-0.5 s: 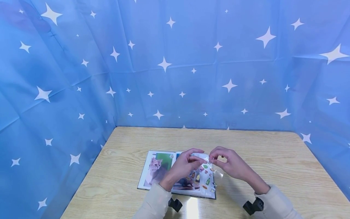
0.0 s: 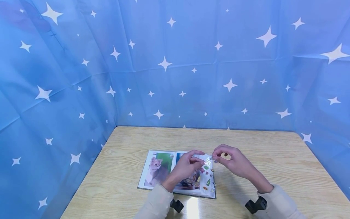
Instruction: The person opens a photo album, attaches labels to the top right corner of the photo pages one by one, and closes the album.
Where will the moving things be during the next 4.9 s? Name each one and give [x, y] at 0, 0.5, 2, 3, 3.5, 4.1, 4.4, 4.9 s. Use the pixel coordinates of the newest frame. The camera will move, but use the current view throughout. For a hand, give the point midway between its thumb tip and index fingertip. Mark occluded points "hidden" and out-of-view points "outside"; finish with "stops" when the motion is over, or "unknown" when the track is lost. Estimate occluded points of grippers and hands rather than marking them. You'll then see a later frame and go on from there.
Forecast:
clear sticker sheet: [203, 177] [207, 179] [227, 183] [228, 187] stops
left hand: [208, 158] [214, 160] [227, 166] [226, 165] [226, 163] [218, 155] [211, 155] [202, 158]

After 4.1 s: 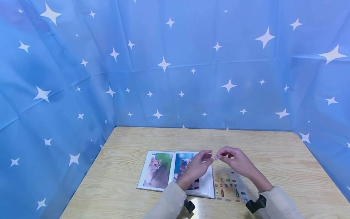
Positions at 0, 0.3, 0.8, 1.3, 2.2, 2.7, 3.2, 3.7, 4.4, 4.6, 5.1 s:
small label sticker: [216, 158] [215, 157] [213, 157] [211, 157] [209, 157] [207, 157] [205, 156] [201, 156] [196, 156] stops
left hand: [218, 155] [211, 155] [201, 158] [198, 162] [199, 172] unknown
right hand: [222, 158] [221, 157] [219, 157] [217, 157] [215, 157] [213, 157] [211, 155] [206, 155] [202, 155] stops

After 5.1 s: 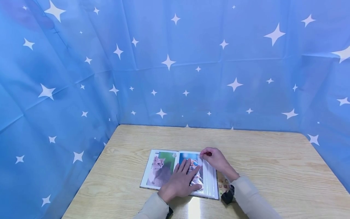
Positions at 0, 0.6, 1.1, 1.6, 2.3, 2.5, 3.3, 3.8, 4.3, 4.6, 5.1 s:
right hand: [206, 156] [206, 155] [206, 154] [208, 153] [208, 153] [208, 154] [213, 159] [215, 164] stops

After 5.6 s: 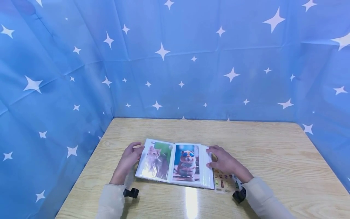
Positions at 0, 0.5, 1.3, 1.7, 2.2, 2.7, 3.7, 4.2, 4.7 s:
photo album: [175, 165] [176, 164] [179, 164] [182, 164] [187, 164] [190, 165] stops
left hand: [146, 144] [149, 141] [157, 139] [165, 139] [175, 139] [185, 140] [199, 148] [205, 153] [206, 159]

